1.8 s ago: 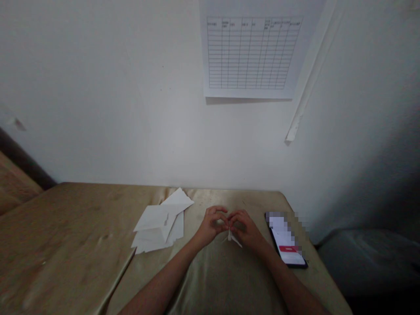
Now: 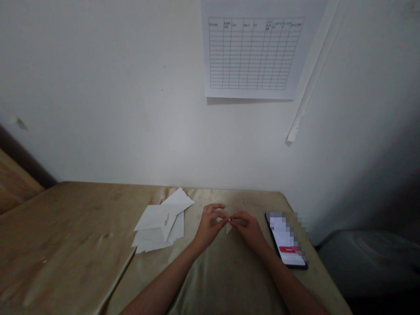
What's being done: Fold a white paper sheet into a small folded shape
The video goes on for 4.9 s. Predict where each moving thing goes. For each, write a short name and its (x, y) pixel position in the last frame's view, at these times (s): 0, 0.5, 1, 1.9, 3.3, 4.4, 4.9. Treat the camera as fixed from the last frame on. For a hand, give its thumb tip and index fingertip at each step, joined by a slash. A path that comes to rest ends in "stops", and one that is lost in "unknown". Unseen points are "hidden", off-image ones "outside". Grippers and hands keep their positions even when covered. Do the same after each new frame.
small white origami crane: (229, 227) (231, 228) (231, 230) (234, 228) (232, 229) (236, 226) (227, 214)
left hand: (229, 219)/(228, 221) (228, 219)/(228, 219) (228, 221)/(229, 220) (229, 220)/(228, 220) (228, 218)/(229, 219) (228, 220)/(228, 220) (220, 212)/(221, 212)

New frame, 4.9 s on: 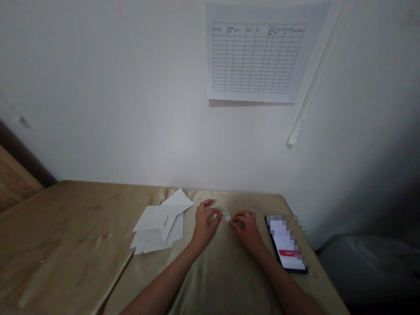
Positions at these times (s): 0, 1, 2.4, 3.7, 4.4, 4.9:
small white origami crane: (226, 216) (227, 225) stops
left hand: (220, 214)/(221, 214) (221, 223)/(221, 223) (221, 218)/(220, 221) (225, 223)/(223, 223) stops

